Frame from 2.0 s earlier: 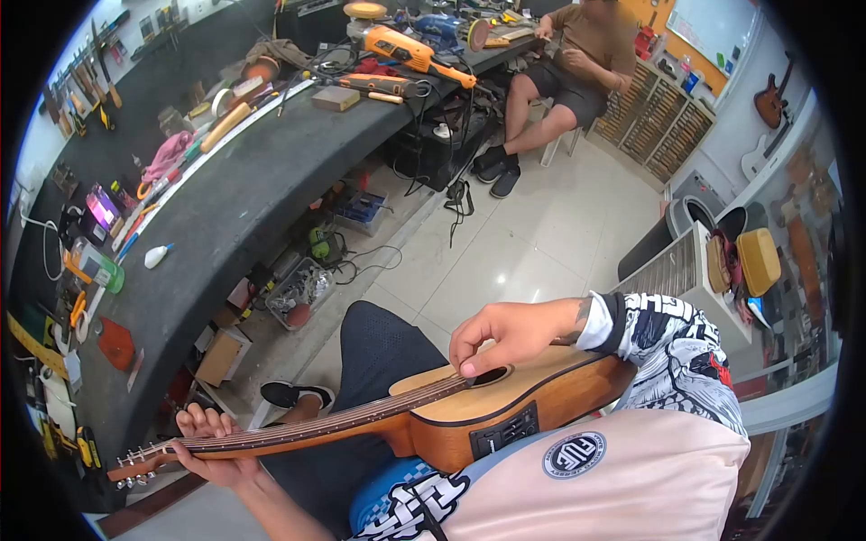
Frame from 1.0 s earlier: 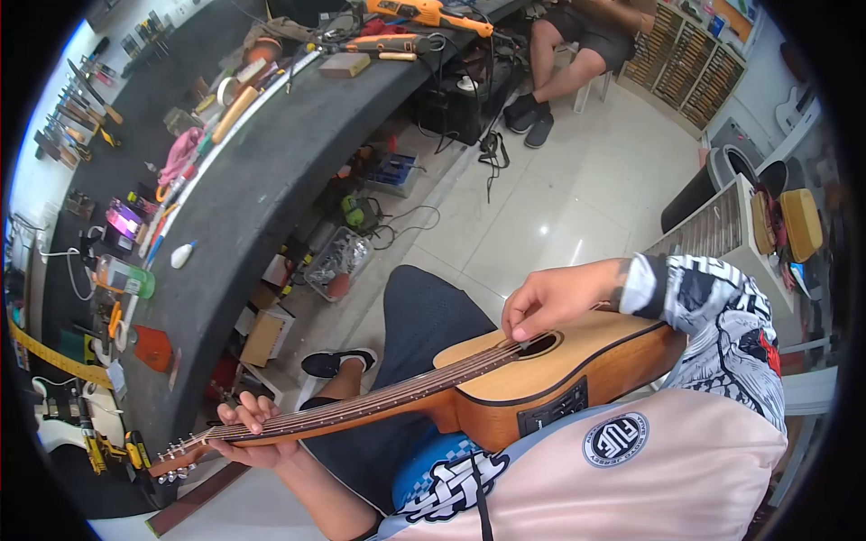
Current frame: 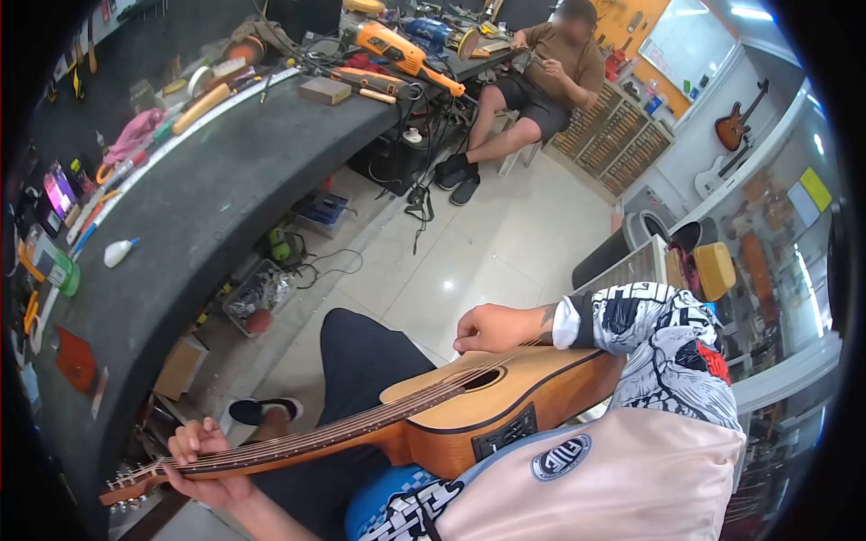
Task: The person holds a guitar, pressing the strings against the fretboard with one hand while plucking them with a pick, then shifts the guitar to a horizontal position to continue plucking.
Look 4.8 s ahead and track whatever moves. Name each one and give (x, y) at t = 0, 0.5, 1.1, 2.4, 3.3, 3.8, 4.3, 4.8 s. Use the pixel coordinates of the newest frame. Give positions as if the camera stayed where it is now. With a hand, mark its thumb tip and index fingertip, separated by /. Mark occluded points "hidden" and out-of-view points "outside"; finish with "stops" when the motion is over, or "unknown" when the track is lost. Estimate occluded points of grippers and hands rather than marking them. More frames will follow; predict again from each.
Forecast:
wooden acoustic guitar: (440, 413) (441, 412) (468, 416) (439, 425) (456, 429) (454, 420) (448, 436) (455, 468)
left hand: (165, 464)/(186, 465) (157, 475)/(187, 473) (178, 497)/(204, 495) (154, 492)/(175, 463) (172, 492)/(190, 476) (158, 476)/(194, 473) (163, 510)/(198, 502) (164, 524)/(200, 516)
right hand: (459, 356)/(463, 355) (466, 367)/(468, 361) (488, 372)/(484, 371) (465, 373)/(466, 374) (489, 389)/(484, 392) (478, 370)/(476, 374) (481, 366)/(480, 364) (481, 374)/(487, 371)

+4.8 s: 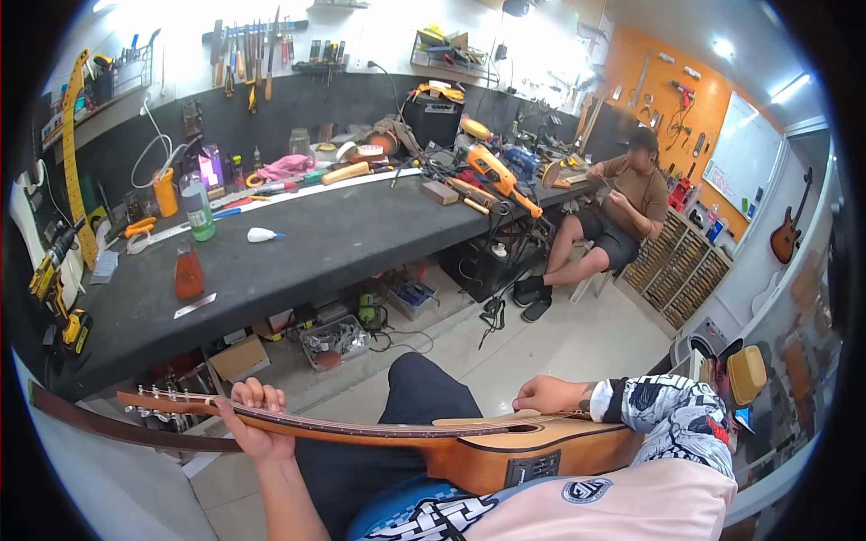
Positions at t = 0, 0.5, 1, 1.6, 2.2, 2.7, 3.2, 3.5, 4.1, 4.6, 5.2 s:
wooden acoustic guitar: (476, 442) (479, 424) (473, 416) (472, 426) (477, 427) (475, 425) (473, 425) (457, 424) (445, 421) (476, 425) (475, 419)
left hand: (211, 393)/(248, 408) (219, 385)/(259, 356) (227, 372)/(254, 376) (227, 383)/(245, 389) (232, 377)/(246, 383) (236, 374)/(258, 389) (238, 374)/(260, 389) (234, 377)/(256, 390) (242, 370)/(249, 375) stops
right hand: (513, 409)/(518, 411) (498, 398)/(500, 400) (494, 388)/(494, 391) (496, 393)/(497, 397) (506, 393)/(508, 400) (501, 396)/(505, 404) (499, 397)/(505, 403) (498, 398)/(502, 401) (498, 396)/(502, 398) (502, 398)/(505, 400) (497, 395)/(495, 399)

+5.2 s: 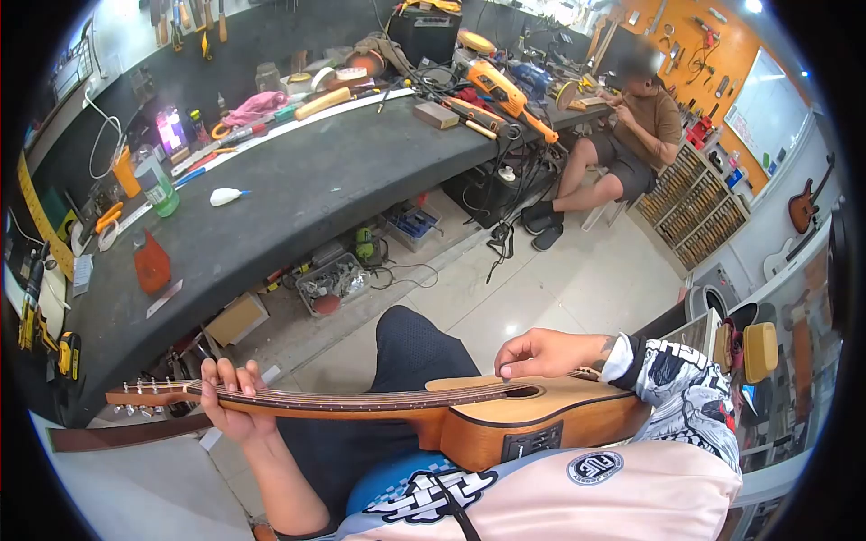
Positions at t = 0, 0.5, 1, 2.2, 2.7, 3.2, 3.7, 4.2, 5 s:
wooden acoustic guitar: (476, 410) (480, 412) (485, 405) (456, 426) (389, 445) (366, 453) (458, 457) (495, 422) (473, 415)
left hand: (202, 379)/(216, 384) (207, 381)/(228, 382) (204, 376)/(232, 389) (215, 372)/(212, 371) (186, 394)/(204, 388) (185, 413)/(203, 391) (204, 408)/(207, 405) (213, 379)/(242, 390) (202, 372)/(229, 383)
right hand: (503, 373)/(501, 374) (509, 372)/(513, 376) (508, 367)/(511, 365) (505, 372)/(508, 376) (489, 368)/(494, 368) (483, 358)/(488, 361) (506, 379)/(503, 378) (525, 382)/(527, 380) (504, 365)/(503, 366)

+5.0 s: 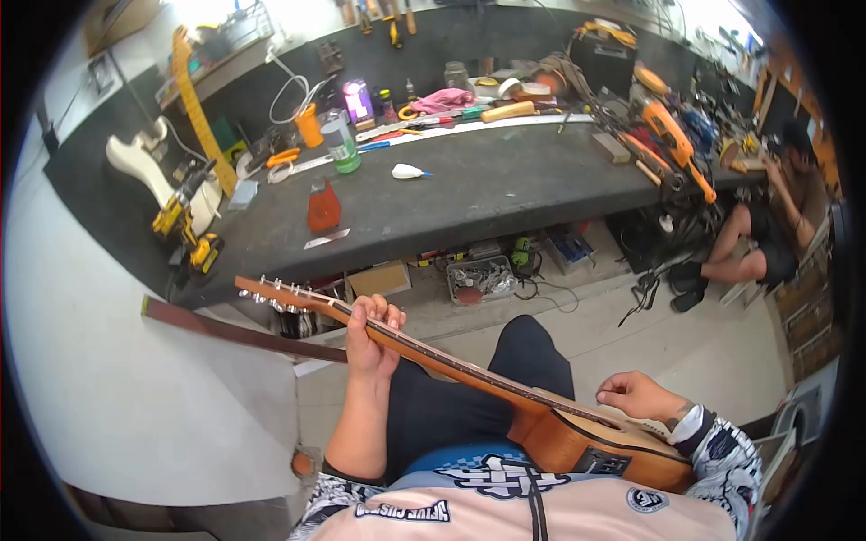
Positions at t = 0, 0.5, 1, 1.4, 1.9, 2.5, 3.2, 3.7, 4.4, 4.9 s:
wooden acoustic guitar: (559, 425) (522, 419) (517, 418) (523, 424) (521, 420) (531, 419) (534, 419) (537, 422) (561, 428) (557, 427)
small dark guitar pick: hidden (583, 403) (583, 391) (595, 390) (594, 402) (599, 403) (604, 404) (604, 402) (603, 399) (602, 410)
left hand: (352, 303)/(371, 320) (339, 309)/(355, 320) (324, 311)/(357, 299) (341, 333)/(367, 328) (324, 304)/(354, 314) (333, 304)/(352, 323) (330, 305)/(352, 324) (331, 305)/(352, 325) (335, 321)/(369, 310) (338, 320)/(362, 319)
right hand: (602, 399)/(601, 399) (586, 401)/(591, 401) (581, 388)/(581, 390) (595, 388)/(595, 395) (593, 398)/(593, 404) (596, 393)/(602, 396) (595, 403)/(592, 405) (596, 405)/(601, 410) (605, 397)/(605, 398) (601, 410)/(602, 412)

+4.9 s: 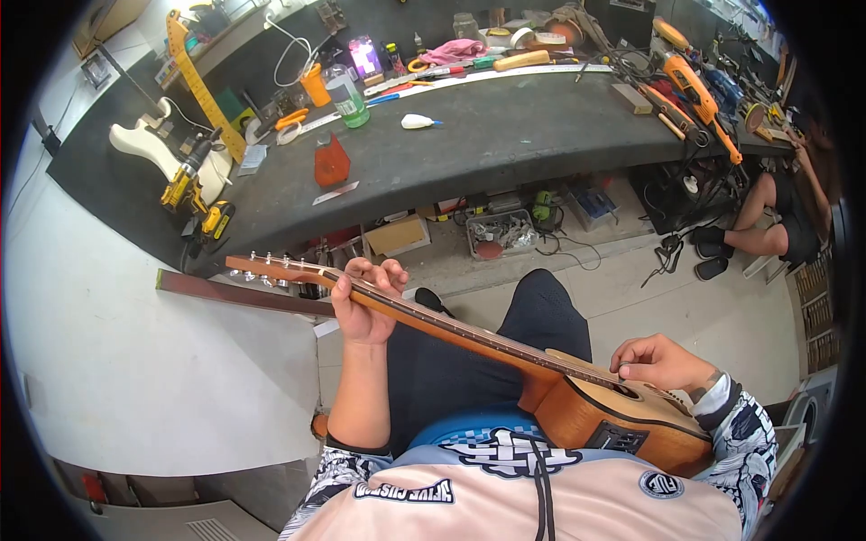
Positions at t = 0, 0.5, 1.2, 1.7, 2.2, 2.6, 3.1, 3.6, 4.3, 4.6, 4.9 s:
wooden acoustic guitar: (572, 392) (535, 385) (551, 374) (582, 381) (577, 384) (577, 386) (580, 385) (578, 387) (575, 387) (577, 384) (576, 378)
small dark guitar pick: (621, 376) (609, 362) hidden hidden hidden hidden hidden hidden hidden hidden hidden
left hand: (339, 273)/(365, 271) (359, 290)/(386, 288) (375, 289)/(403, 267) (384, 285)/(411, 271) (349, 239)/(374, 241) (349, 247)/(369, 243) (358, 261)/(386, 262) (347, 256)/(367, 271) (355, 256)/(368, 254) (352, 255)/(370, 263) (347, 260)/(369, 272)
right hand: (621, 376)/(621, 378) (610, 358)/(608, 364) (615, 363)/(615, 368) (618, 367)/(618, 371) (616, 370)/(613, 377) (618, 360)/(622, 366) (617, 371)/(617, 374) (616, 365)/(620, 364) (621, 365)/(617, 372) (614, 358)/(614, 365) (611, 360)/(609, 366)

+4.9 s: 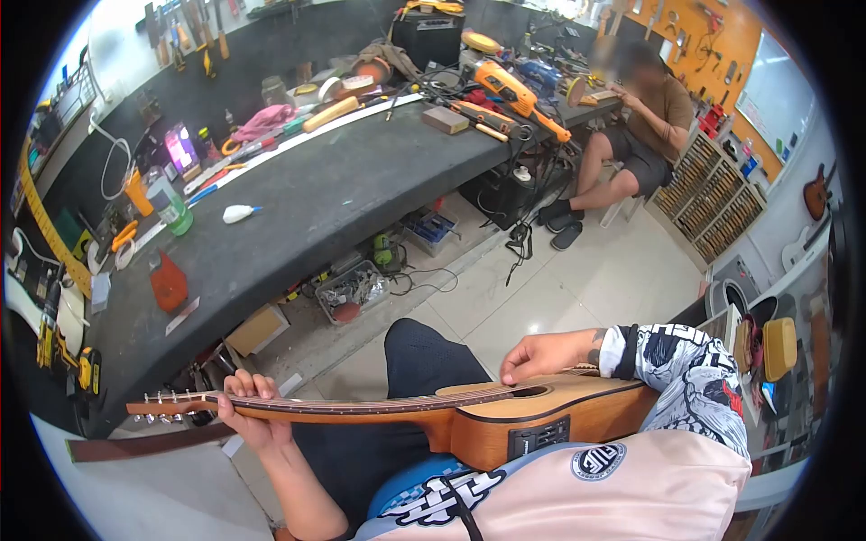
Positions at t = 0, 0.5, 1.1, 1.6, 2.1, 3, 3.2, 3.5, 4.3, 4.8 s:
wooden acoustic guitar: (480, 410) (469, 422) (422, 447) (453, 433) (467, 427) (449, 433) (477, 422) (487, 416) stops
small dark guitar pick: hidden hidden hidden (506, 372) (521, 379) (522, 392) (524, 389) (527, 385) (533, 374) (532, 372)
left hand: (216, 392)/(241, 395) (218, 393)/(241, 393) (216, 398)/(237, 387) (209, 397)/(238, 384) (216, 399)/(248, 391) (211, 383)/(240, 388) (219, 378)/(241, 392) (224, 382)/(246, 393) (274, 386)/(295, 381) (284, 383)/(301, 376)
right hand: (507, 377)/(507, 381) (508, 379)/(510, 384) (506, 385)/(511, 382) (508, 368)/(514, 372) (520, 377)/(522, 378) (521, 391)/(522, 392) (520, 382)/(525, 383) (519, 389)/(523, 389) (533, 371)/(538, 373) (530, 365)/(535, 369)

